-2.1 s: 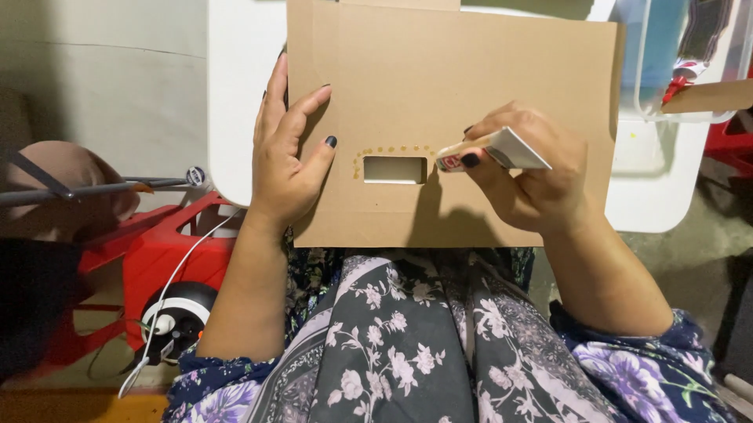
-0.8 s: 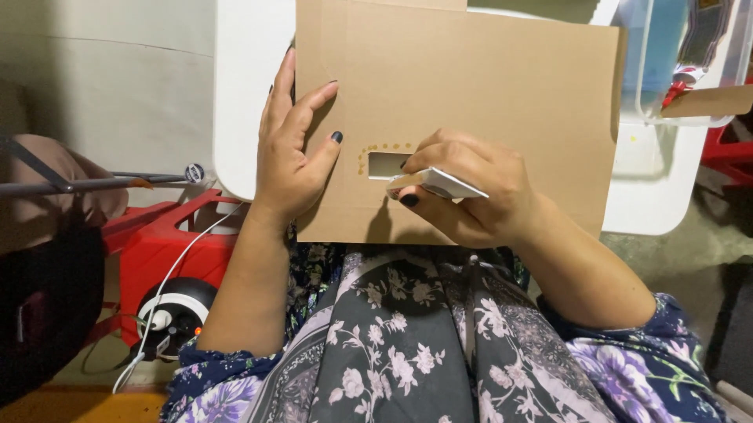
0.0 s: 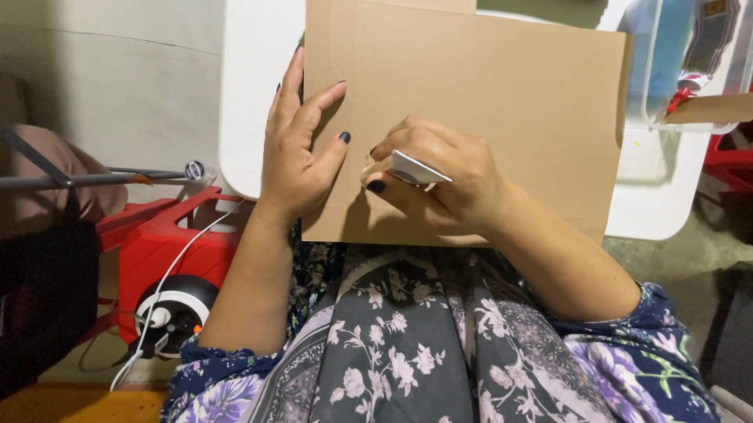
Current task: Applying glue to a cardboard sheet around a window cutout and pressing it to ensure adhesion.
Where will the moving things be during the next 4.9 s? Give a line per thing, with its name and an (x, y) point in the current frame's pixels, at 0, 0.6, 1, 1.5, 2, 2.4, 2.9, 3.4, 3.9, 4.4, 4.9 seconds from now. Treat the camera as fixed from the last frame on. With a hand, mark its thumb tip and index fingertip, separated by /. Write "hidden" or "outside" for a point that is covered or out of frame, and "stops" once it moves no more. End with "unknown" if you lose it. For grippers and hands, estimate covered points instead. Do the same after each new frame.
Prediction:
glue tube with red nozzle: (402, 169) (450, 178) (542, 168) (521, 212) (537, 233) (658, 184) (638, 184) stops
left hand: (339, 135)/(344, 88) (341, 134)/(345, 88) (333, 135)/(337, 87) (522, 262)/(520, 199) (544, 260)/(544, 218) (430, 171)/(428, 137) (402, 167)/(405, 145) (367, 168)/(372, 148) (375, 173)/(379, 151) (425, 186)/(425, 149) (406, 180)/(408, 155)
right hand: (380, 181)/(371, 168) (429, 186)/(428, 166) (564, 161)/(539, 152) (534, 183)/(513, 181) (528, 249)/(546, 212) (640, 209)/(661, 182) (686, 70)/(697, 69) (687, 49)/(707, 38) outside (556, 170)/(536, 147) (483, 196)/(485, 148)

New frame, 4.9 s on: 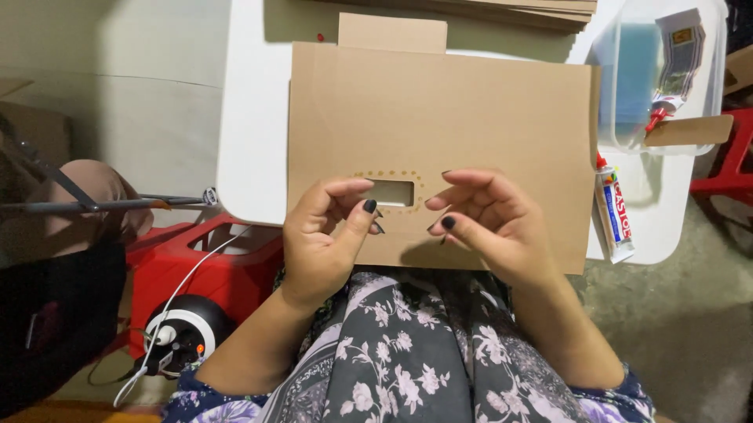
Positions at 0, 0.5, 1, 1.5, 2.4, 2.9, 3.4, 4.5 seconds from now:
small clear plastic film: (408, 216) (390, 224) (394, 240) (380, 219) (379, 194) (381, 191) (386, 187) (383, 184)
left hand: (370, 204)/(371, 181) (350, 215)/(354, 200) (329, 228)/(339, 216) (327, 206)/(334, 194) (340, 202)/(345, 187) (344, 202)/(346, 188) (345, 199)/(347, 183) (342, 196)/(337, 164)
right hand: (448, 219)/(449, 175) (453, 210)/(434, 193) (456, 251)/(465, 210) (430, 223)/(436, 185) (416, 194)/(420, 154) (438, 196)/(443, 169) (419, 247)/(420, 213) (416, 256)/(420, 205)

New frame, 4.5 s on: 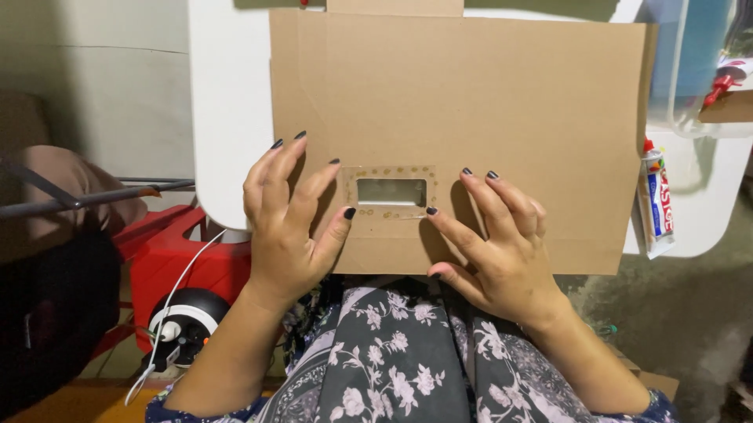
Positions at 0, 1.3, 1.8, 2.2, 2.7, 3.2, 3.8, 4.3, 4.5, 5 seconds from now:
left hand: (343, 207)/(335, 170) (350, 209)/(355, 188) (394, 272)/(383, 227) (392, 282)/(377, 223) (381, 300)/(371, 224) (362, 304)/(360, 219) (361, 301)/(363, 216) (372, 163)/(407, 87) (382, 175)/(454, 57) (354, 166)/(417, 55)
right hand: (430, 271)/(434, 213) (428, 259)/(435, 217) (424, 280)/(430, 217) (426, 283)/(428, 218) (431, 283)/(426, 215) (443, 282)/(436, 218) (431, 282)/(421, 217) (463, 157)/(449, 153) (436, 167)/(417, 169) (446, 215)/(436, 177)

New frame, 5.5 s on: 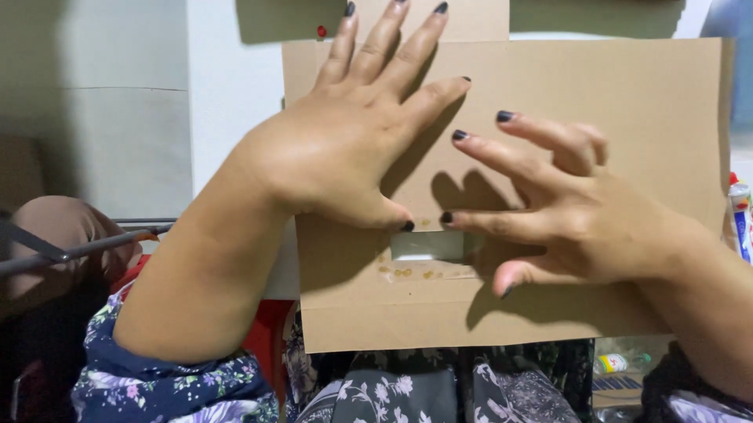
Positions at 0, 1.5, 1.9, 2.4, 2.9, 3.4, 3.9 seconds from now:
left hand: (406, 222)/(461, 85) (373, 221)/(442, 84) (471, 200)/(501, 89) (469, 217)/(502, 98) (475, 214)/(503, 96) (481, 205)/(521, 115) (437, 324)/(449, 271)
right hand: (489, 293)/(453, 219) (513, 297)/(489, 227) (495, 324)/(485, 226) (493, 356)/(487, 261) (491, 364)/(482, 278) (476, 343)/(487, 271) (476, 346)/(489, 270)

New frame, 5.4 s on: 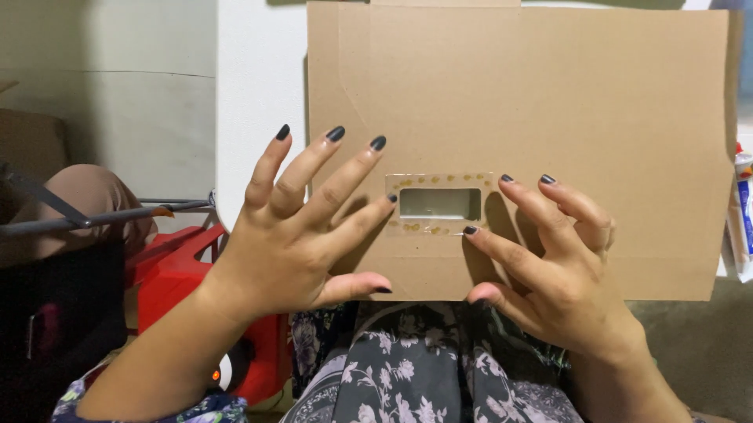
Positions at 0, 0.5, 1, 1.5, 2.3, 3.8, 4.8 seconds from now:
left hand: (398, 295)/(386, 203) (413, 313)/(389, 222) (420, 264)/(389, 189) (444, 297)/(424, 238) (447, 293)/(427, 237) (407, 244)/(398, 234) (367, 199)/(390, 165)
right hand: (472, 299)/(477, 238) (471, 294)/(478, 238) (468, 289)/(477, 238) (444, 289)/(455, 240) (457, 291)/(466, 237) (468, 268)/(485, 200) (472, 270)/(486, 211)

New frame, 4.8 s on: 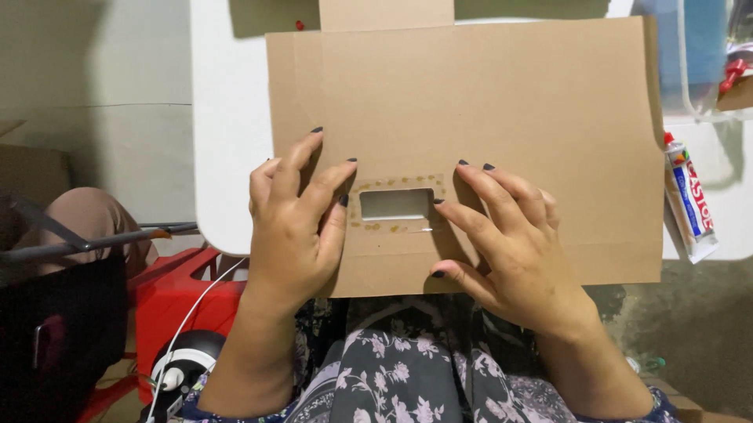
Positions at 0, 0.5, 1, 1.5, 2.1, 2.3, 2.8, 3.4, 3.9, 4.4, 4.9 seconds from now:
left hand: (332, 203)/(350, 170) (352, 217)/(368, 180) (321, 222)/(345, 188) (361, 230)/(353, 189) (375, 239)/(357, 186) (371, 236)/(356, 187) (367, 239)/(356, 204) (478, 392)/(468, 401) (447, 296)/(437, 272) (420, 299)/(412, 253) (394, 336)/(387, 233)
right hand: (433, 263)/(442, 207) (431, 267)/(439, 192) (433, 260)/(439, 192) (436, 251)/(442, 188) (438, 248)/(446, 180) (437, 256)/(444, 193) (441, 266)/(447, 222) (442, 261)/(446, 214) (440, 247)/(441, 198) (439, 276)/(434, 216) (440, 311)/(422, 233)

